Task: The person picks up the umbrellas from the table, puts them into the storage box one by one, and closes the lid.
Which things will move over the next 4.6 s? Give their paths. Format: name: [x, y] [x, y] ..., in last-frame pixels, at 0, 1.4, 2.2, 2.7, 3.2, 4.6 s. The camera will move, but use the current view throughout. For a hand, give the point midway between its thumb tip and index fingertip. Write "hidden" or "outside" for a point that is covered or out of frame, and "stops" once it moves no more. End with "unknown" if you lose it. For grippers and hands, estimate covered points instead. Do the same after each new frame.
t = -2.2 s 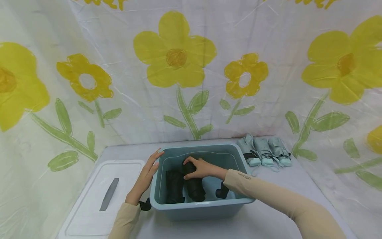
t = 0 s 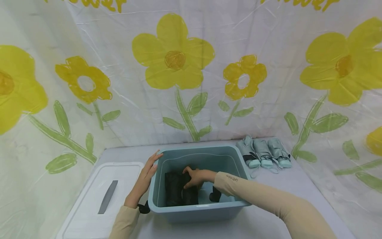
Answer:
right hand: [181, 181] [179, 162] [192, 152] [203, 146] [216, 140] [232, 140]

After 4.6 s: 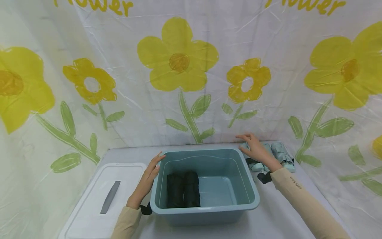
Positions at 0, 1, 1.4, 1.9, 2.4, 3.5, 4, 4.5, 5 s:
light blue folded umbrella: [252, 159] [252, 159] [252, 159] [252, 159] [252, 159] [252, 159] [249, 151] [250, 153] [250, 155]
right hand: [235, 143] [239, 151] [238, 154] [237, 153] [241, 154] stops

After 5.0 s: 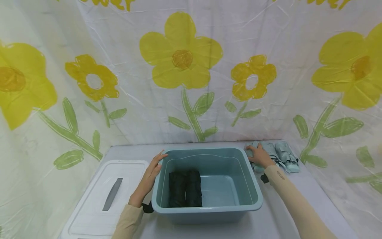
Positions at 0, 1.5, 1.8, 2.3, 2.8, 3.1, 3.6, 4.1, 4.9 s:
light blue folded umbrella: [255, 157] [259, 155] [259, 154] [257, 152] [255, 151] [253, 149] [249, 149] [244, 151] [233, 156]
right hand: [244, 153] [248, 148] [248, 146] [246, 143] [244, 141] [243, 140] [239, 138] [232, 142] [221, 146]

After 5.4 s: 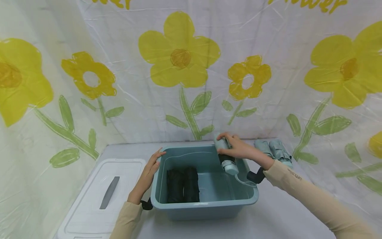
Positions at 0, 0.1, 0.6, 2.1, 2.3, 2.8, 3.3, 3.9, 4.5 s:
light blue folded umbrella: [226, 155] [225, 156] [220, 157] [211, 170] [210, 170] [208, 175] [205, 178] [203, 182] [202, 183]
right hand: [215, 145] [214, 145] [211, 146] [202, 161] [201, 162] [199, 166] [197, 170] [194, 175] [194, 177]

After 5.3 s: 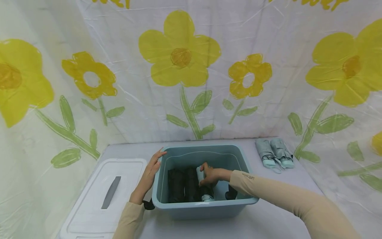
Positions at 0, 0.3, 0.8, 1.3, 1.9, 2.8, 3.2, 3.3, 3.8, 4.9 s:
right hand: [198, 178] [198, 178] [199, 177] [200, 174] [202, 165] [214, 152] [220, 149] [222, 148] [232, 144] [249, 149]

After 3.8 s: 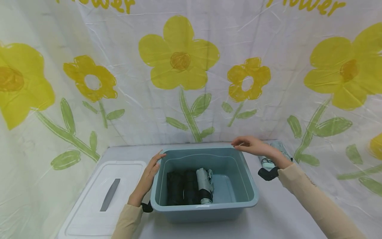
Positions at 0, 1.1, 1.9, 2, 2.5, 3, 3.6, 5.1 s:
right hand: [231, 147] [248, 151] [254, 152] [255, 152] [256, 154] stops

